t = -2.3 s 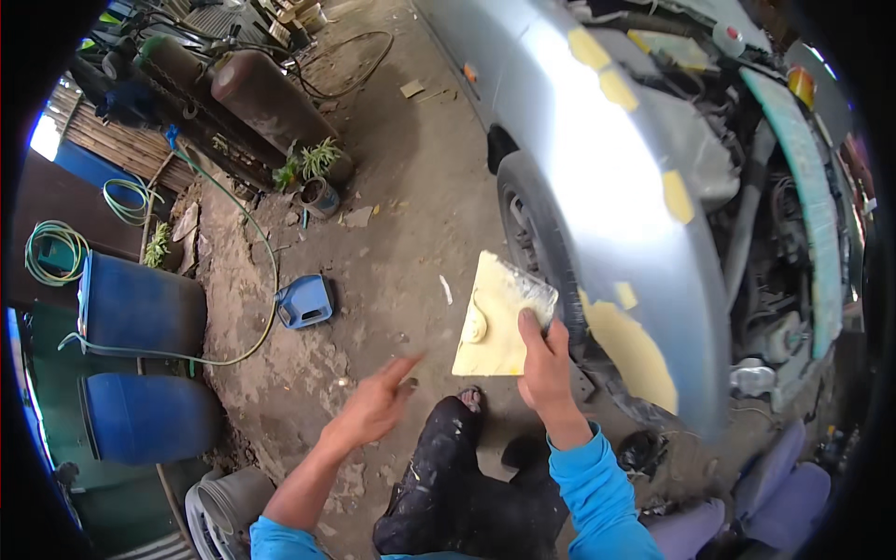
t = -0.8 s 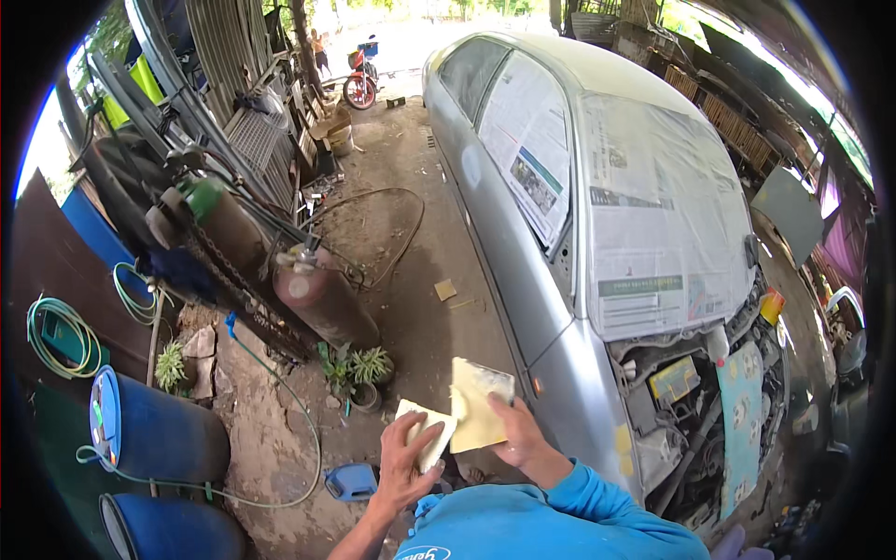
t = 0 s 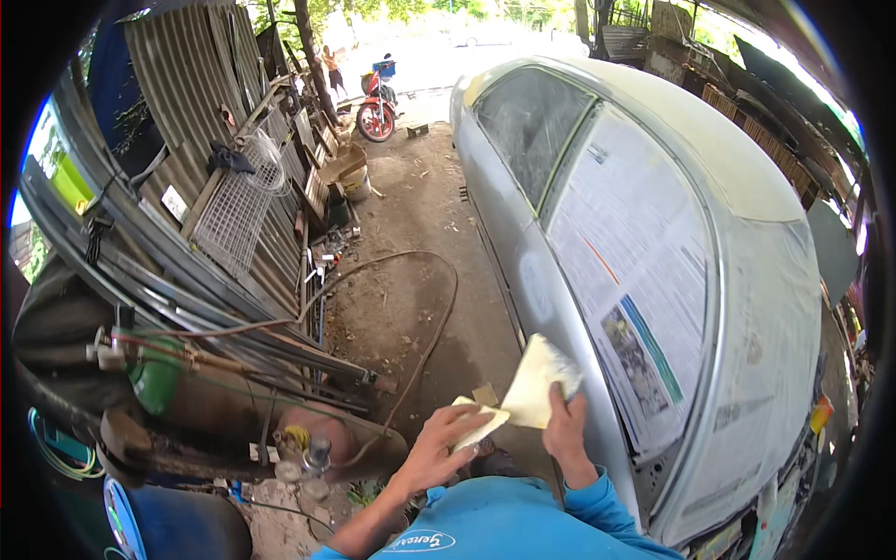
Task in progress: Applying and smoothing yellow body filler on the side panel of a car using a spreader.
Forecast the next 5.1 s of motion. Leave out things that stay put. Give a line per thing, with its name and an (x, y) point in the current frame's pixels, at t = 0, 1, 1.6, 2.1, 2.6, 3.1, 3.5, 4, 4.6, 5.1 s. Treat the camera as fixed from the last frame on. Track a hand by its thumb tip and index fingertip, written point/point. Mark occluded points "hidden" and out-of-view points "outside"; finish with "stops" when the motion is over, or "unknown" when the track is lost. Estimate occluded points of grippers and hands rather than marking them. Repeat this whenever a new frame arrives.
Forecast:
yellow filler-coated spreader: (480, 423) (418, 192) (412, 128) (467, 101) (494, 83) (500, 89) (503, 83) (507, 84) (507, 85) (502, 92)
metal mixing plate with yellow filler: (540, 381) (466, 174) (423, 132) (467, 109) (487, 88) (485, 91) (491, 83) (497, 84) (498, 85) (495, 91)
left hand: (479, 456)/(492, 422) (417, 202)/(423, 190) (389, 135)/(404, 132) (392, 189)/(396, 195) (458, 102)/(456, 95) (490, 89)/(484, 82) (486, 85)/(479, 80) (496, 86)/(496, 77) (484, 101)/(484, 92) (484, 103)/(486, 94)
right hand: (551, 385)/(544, 380) (474, 172)/(465, 172) (431, 126)/(428, 130) (474, 103)/(475, 106) (487, 85)/(492, 86) (485, 86)/(491, 89) (493, 79)/(499, 81) (501, 79)/(506, 82) (502, 81)/(506, 82) (500, 87)/(504, 90)

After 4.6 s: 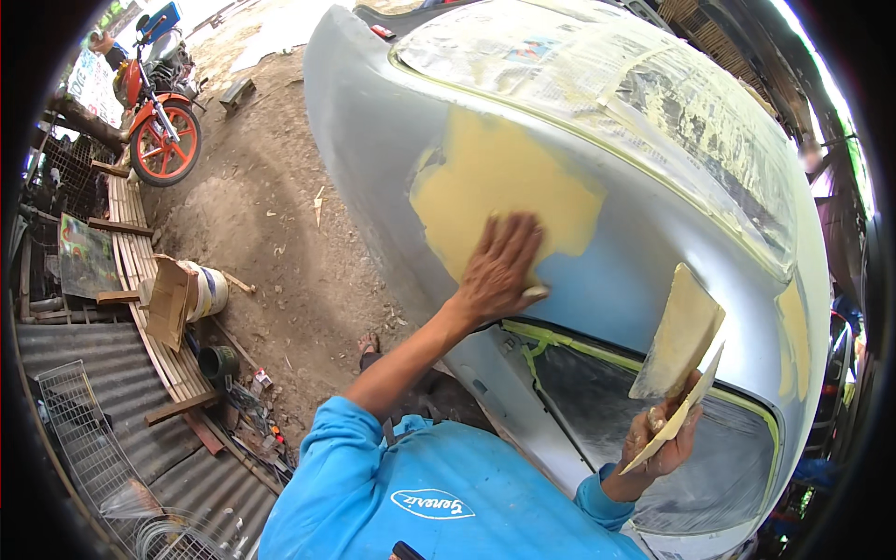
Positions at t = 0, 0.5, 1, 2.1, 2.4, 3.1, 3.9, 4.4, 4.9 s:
yellow filler-coated spreader: (679, 333) (645, 325) (461, 287) (550, 203) (505, 280) (493, 264) (488, 270) (469, 335) (523, 232)
metal mixing plate with yellow filler: (679, 413) (657, 409) (500, 391) (634, 385) (630, 393) (628, 390) (612, 379) (568, 349) (770, 315)
left hand: (548, 286)/(534, 221) (547, 290)/(541, 230) (472, 359)/(462, 314) (519, 227)/(580, 199) (487, 289)/(536, 271) (474, 277)/(522, 257) (462, 282)/(514, 283) (460, 363)/(495, 340) (502, 274)/(561, 252)
right hand: (699, 409)/(693, 365) (677, 401)/(668, 362) (539, 378)/(509, 354) (659, 403)/(658, 384) (649, 414)/(653, 396) (626, 408)/(646, 388) (606, 398)/(629, 371) (603, 347)/(591, 333) (758, 343)/(773, 341)

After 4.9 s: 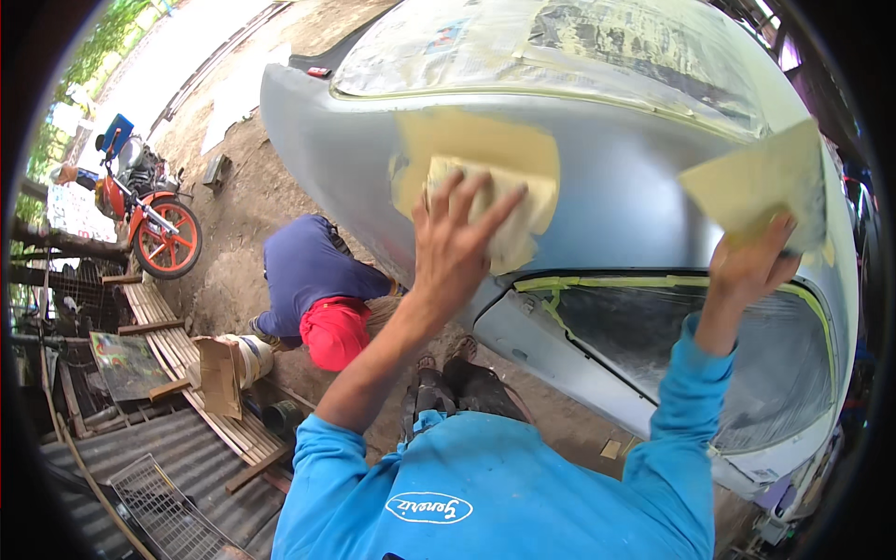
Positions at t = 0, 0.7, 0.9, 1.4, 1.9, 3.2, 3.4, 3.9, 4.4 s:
yellow filler-coated spreader: (490, 197) (499, 159) (497, 165) (509, 216) (459, 160) (466, 138) (485, 152) (478, 259) (428, 139)
metal mixing plate with yellow filler: (762, 186) (765, 151) (765, 149) (762, 150) (766, 150) (762, 146) (766, 148) stops
left hand: (488, 241)/(529, 201) (487, 189)/(527, 146) (481, 189)/(523, 144) (499, 241)/(539, 212) (448, 192)/(485, 147) (452, 167)/(492, 125) (468, 175)/(512, 139) (471, 278)/(505, 260) (419, 160)/(447, 121)
right hand: (760, 218)/(776, 213) (789, 170)/(790, 154) (788, 164)/(787, 151) (788, 165)/(785, 149) (773, 161)/(790, 151) (788, 163)/(786, 147) (778, 163)/(792, 155) (785, 163)/(789, 153) (758, 170)/(783, 151)

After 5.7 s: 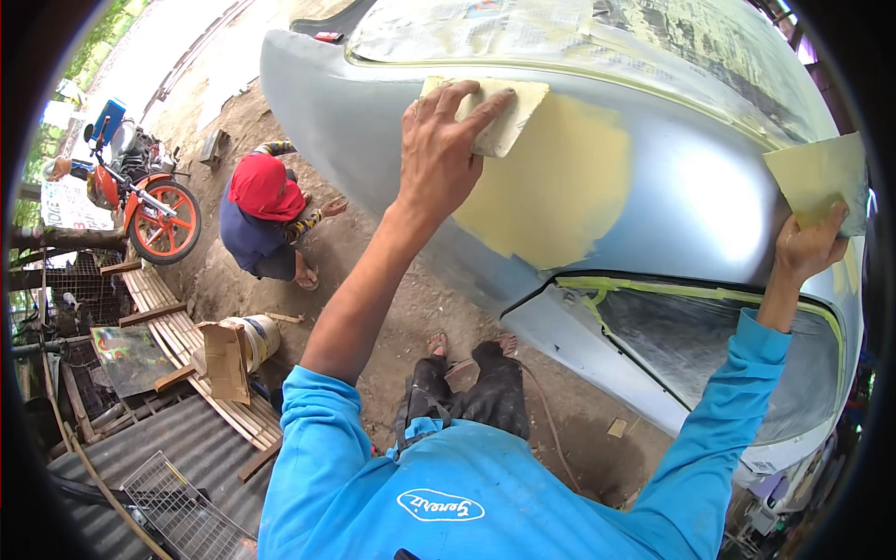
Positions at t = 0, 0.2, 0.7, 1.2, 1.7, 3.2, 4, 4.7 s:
yellow filler-coated spreader: (484, 115) (492, 120) (512, 238) (444, 125) (458, 145) (468, 232) (442, 138) (428, 162)
left hand: (472, 141)/(511, 98) (478, 148)/(521, 107) (492, 258)/(537, 244) (429, 151)/(463, 105) (450, 170)/(480, 133) (453, 248)/(494, 231) (432, 162)/(458, 128) (415, 185)/(446, 148)

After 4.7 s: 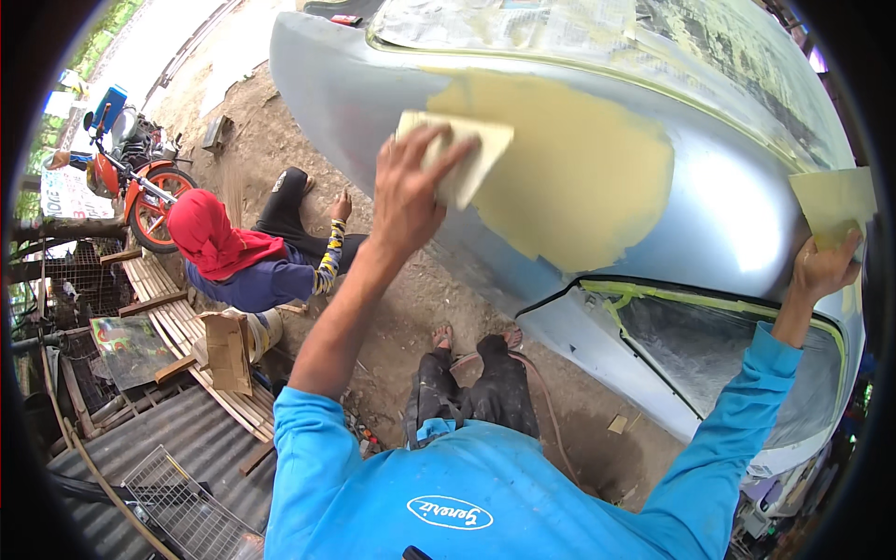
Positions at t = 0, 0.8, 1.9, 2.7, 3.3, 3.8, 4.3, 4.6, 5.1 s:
yellow filler-coated spreader: (455, 157) (469, 210) (464, 316) (543, 434) (594, 462) (636, 470) (648, 440) (713, 449) (734, 410)
metal mixing plate with yellow filler: (836, 207) (834, 206) (819, 199) (620, 407) (638, 443) (665, 445) (704, 436) (734, 403) (792, 358)
left hand: (439, 180)/(475, 143) (456, 234)/(492, 215) (467, 332)/(473, 298) (540, 453)/(560, 426) (573, 482)/(614, 472) (608, 483)/(653, 476) (613, 462)/(668, 457) (679, 467)/(730, 462) (707, 432)/(757, 403)
right hand: (829, 227)/(850, 221) (829, 227)/(848, 221) (838, 224)/(832, 212) (633, 415)/(633, 392) (653, 447)/(645, 430) (674, 451)/(673, 434) (710, 446)/(707, 428) (741, 417)/(738, 400) (805, 363)/(799, 343)

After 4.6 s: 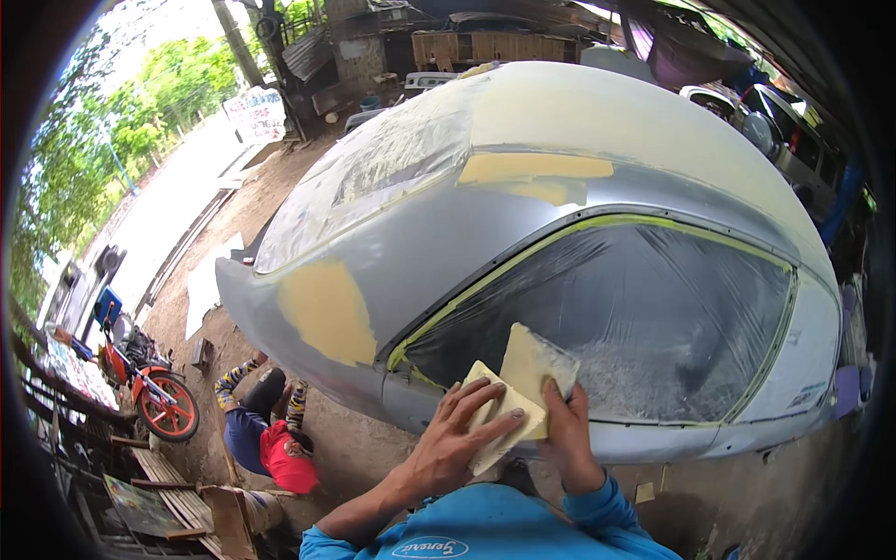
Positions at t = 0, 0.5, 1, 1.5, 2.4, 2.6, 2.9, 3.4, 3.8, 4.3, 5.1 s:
yellow filler-coated spreader: (501, 416) (461, 367) (508, 314) (456, 191) (464, 184) (470, 189) (469, 203) (467, 178) (476, 214) (526, 303) (474, 202)
metal mixing plate with yellow filler: (538, 374) (564, 292) (634, 253) (579, 314) (573, 327) (574, 325) (573, 324) (573, 323) (569, 321) (536, 264) (617, 287)
left hand: (498, 454)/(523, 415) (473, 403)/(484, 347) (498, 347)/(536, 302) (439, 212)/(455, 177) (446, 209)/(464, 169) (450, 217)/(468, 175) (450, 232)/(469, 184) (452, 197)/(464, 165) (458, 244)/(484, 188) (532, 340)/(557, 294) (457, 229)/(473, 189)
right hand: (558, 379)/(550, 370) (586, 280)/(571, 275) (645, 263)/(650, 250) (598, 317)/(592, 297) (587, 340)/(588, 309) (588, 335)/(586, 306) (589, 331)/(582, 304) (588, 331)/(580, 305) (583, 330)/(576, 302) (554, 272)/(536, 268) (643, 296)/(636, 286)

